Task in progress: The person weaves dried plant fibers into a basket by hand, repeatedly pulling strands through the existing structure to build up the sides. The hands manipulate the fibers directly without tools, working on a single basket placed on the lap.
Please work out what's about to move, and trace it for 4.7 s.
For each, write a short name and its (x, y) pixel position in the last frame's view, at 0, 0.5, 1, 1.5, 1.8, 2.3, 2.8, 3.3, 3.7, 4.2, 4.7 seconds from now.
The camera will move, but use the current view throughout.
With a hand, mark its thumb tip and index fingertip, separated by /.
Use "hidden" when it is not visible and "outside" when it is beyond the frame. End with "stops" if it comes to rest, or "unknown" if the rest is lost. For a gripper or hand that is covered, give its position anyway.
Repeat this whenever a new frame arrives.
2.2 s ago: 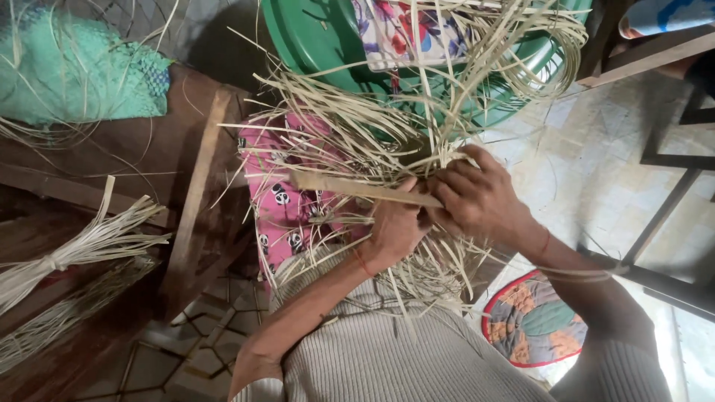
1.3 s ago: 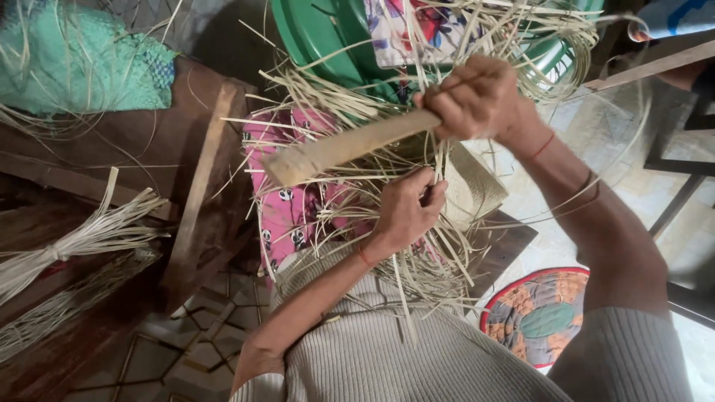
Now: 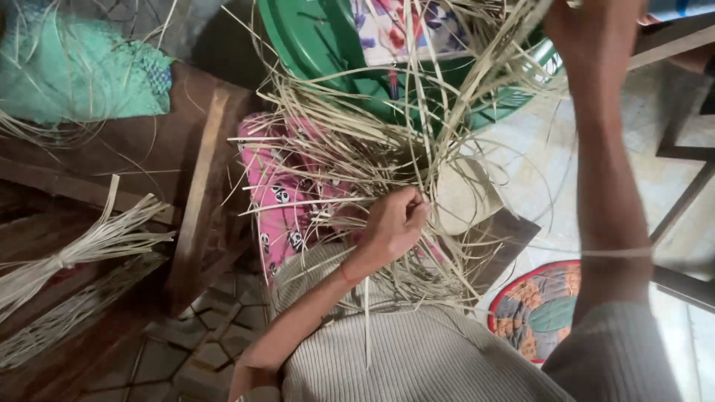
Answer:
partly woven fiber basket: (438, 195) (436, 206) (440, 204) (444, 200) (445, 204) (445, 199) (445, 199) (441, 198) (437, 205) (421, 206) (409, 209)
left hand: (428, 212)/(423, 217) (420, 212)/(425, 220) (418, 217)/(430, 211) (438, 204)/(439, 204) (440, 218)/(443, 211) (441, 203)/(445, 206) (445, 219)/(447, 204) (437, 209)/(444, 207) (431, 218)/(436, 216) (414, 212)/(411, 218) (393, 208)/(390, 217)
right hand: (562, 50)/(598, 21) (451, 225)/(446, 213) (444, 222)/(445, 215) (449, 216)/(448, 215) (453, 206)/(451, 203) (449, 214)/(450, 212) (458, 193)/(455, 200) (452, 206)/(460, 202) (445, 213)/(449, 205) (444, 260)/(446, 253) (540, 247)/(526, 249)

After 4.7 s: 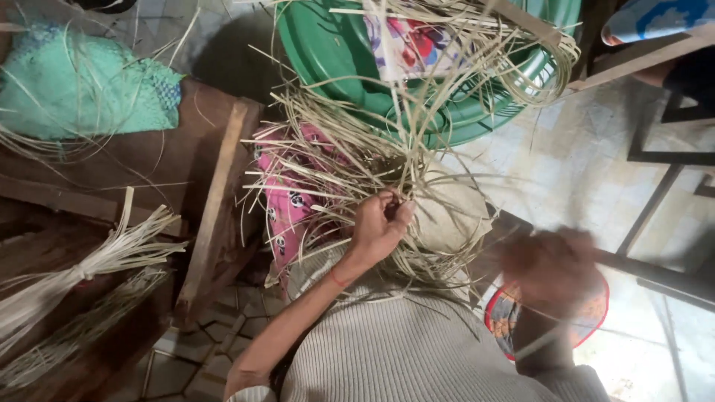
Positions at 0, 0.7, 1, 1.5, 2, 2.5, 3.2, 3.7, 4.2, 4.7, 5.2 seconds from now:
partly woven fiber basket: (425, 207) (421, 188) (419, 186) (411, 187) (408, 187) (409, 185) (413, 185) (427, 188) (424, 190) (418, 194) (412, 189)
left hand: (410, 206)/(408, 215) (408, 190)/(406, 179) (403, 187)/(406, 178) (402, 196)/(403, 188) (403, 191)/(401, 179) (403, 188)/(405, 181) (407, 181)/(405, 199) (416, 179)/(403, 201) (408, 191)/(401, 198) (398, 198)/(402, 200) (398, 194)/(403, 191)
right hand: (541, 236)/(530, 238) (422, 200)/(417, 183) (405, 191)/(401, 173) (404, 194)/(396, 179) (406, 182)/(395, 169) (417, 180)/(407, 171) (445, 163)/(434, 168) (394, 251)/(392, 253) (372, 271)/(375, 271) (424, 204)/(417, 194) (409, 187)/(411, 183)

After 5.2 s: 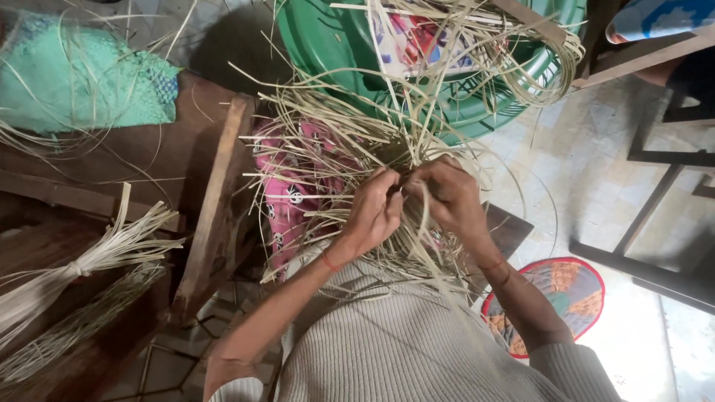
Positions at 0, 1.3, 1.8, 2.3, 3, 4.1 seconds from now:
left hand: (399, 195)/(404, 192) (416, 199)/(417, 195) (415, 188)/(422, 191) (422, 197)/(422, 195) (420, 190)/(426, 192) (426, 181)/(417, 192)
right hand: (410, 189)/(412, 185) (428, 183)/(427, 181) (427, 224)/(432, 223) (439, 198)/(432, 197) (436, 196)/(438, 198) (430, 212)/(433, 211)

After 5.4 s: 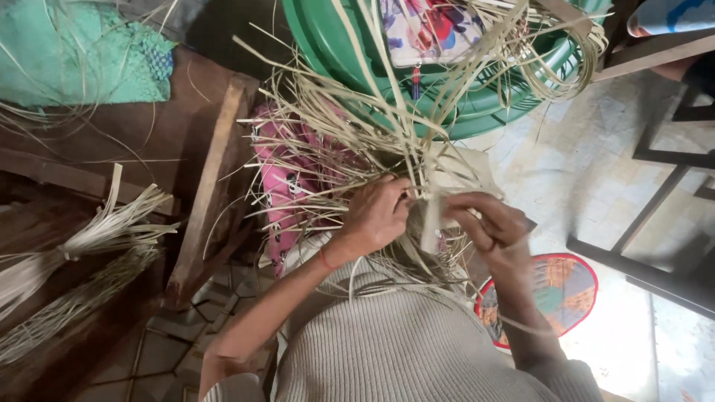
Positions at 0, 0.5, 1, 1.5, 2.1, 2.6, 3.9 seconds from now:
left hand: (410, 204)/(408, 207) (409, 209)/(417, 201) (420, 203)/(424, 205) (426, 203)/(428, 205) (421, 207)/(427, 200) (421, 189)/(432, 191) (421, 189)/(429, 194)
right hand: (455, 217)/(447, 205) (417, 199)/(412, 191) (431, 224)/(429, 224) (437, 216)/(434, 218) (438, 188)/(436, 195) (438, 227)/(442, 226) (428, 183)/(434, 171)

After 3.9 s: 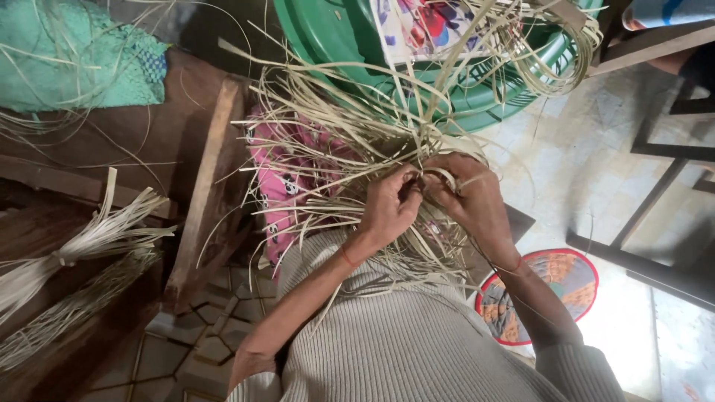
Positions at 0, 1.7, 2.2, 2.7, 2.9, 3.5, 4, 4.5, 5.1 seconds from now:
partly woven fiber basket: (425, 188) (444, 184) (452, 185) (443, 184) (436, 184) stops
left hand: (416, 187)/(424, 191) (427, 172)/(424, 186) (420, 190)/(403, 189) (426, 189)/(414, 192) (410, 186)/(412, 190) (422, 193)/(427, 195) (428, 188)/(430, 190) (429, 189)/(432, 196) (424, 191)/(430, 188)
right hand: (422, 181)/(428, 168) (518, 256)/(491, 239) (563, 259)/(592, 288) (505, 223)/(493, 248) (448, 191)/(441, 183) (440, 185)/(439, 181) (448, 190)/(446, 189) (450, 204)/(450, 199) (452, 178)/(445, 178)

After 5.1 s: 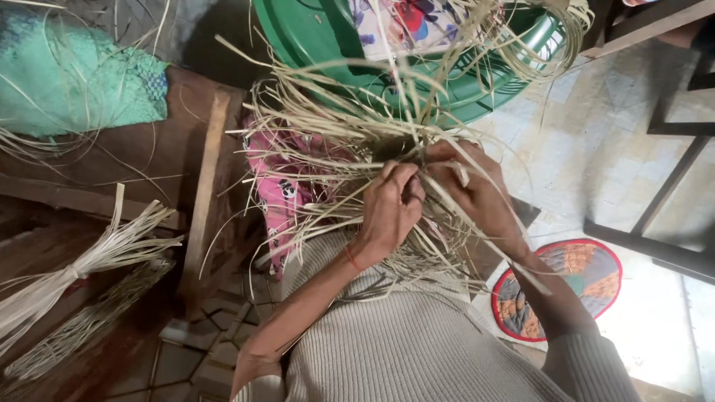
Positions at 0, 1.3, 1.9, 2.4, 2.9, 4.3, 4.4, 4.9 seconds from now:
left hand: (412, 186)/(418, 183) (413, 181)/(418, 177) (429, 190)/(421, 202) (407, 176)/(407, 196) (442, 166)/(433, 178) (408, 206)/(397, 214) (413, 209)/(399, 215) (409, 208)/(391, 226)
right hand: (437, 171)/(430, 171) (432, 173)/(427, 160) (417, 164)/(417, 163) (431, 189)/(432, 196) (489, 159)/(476, 137) (474, 224)/(495, 216) (437, 230)/(446, 202) (317, 139)/(324, 76)

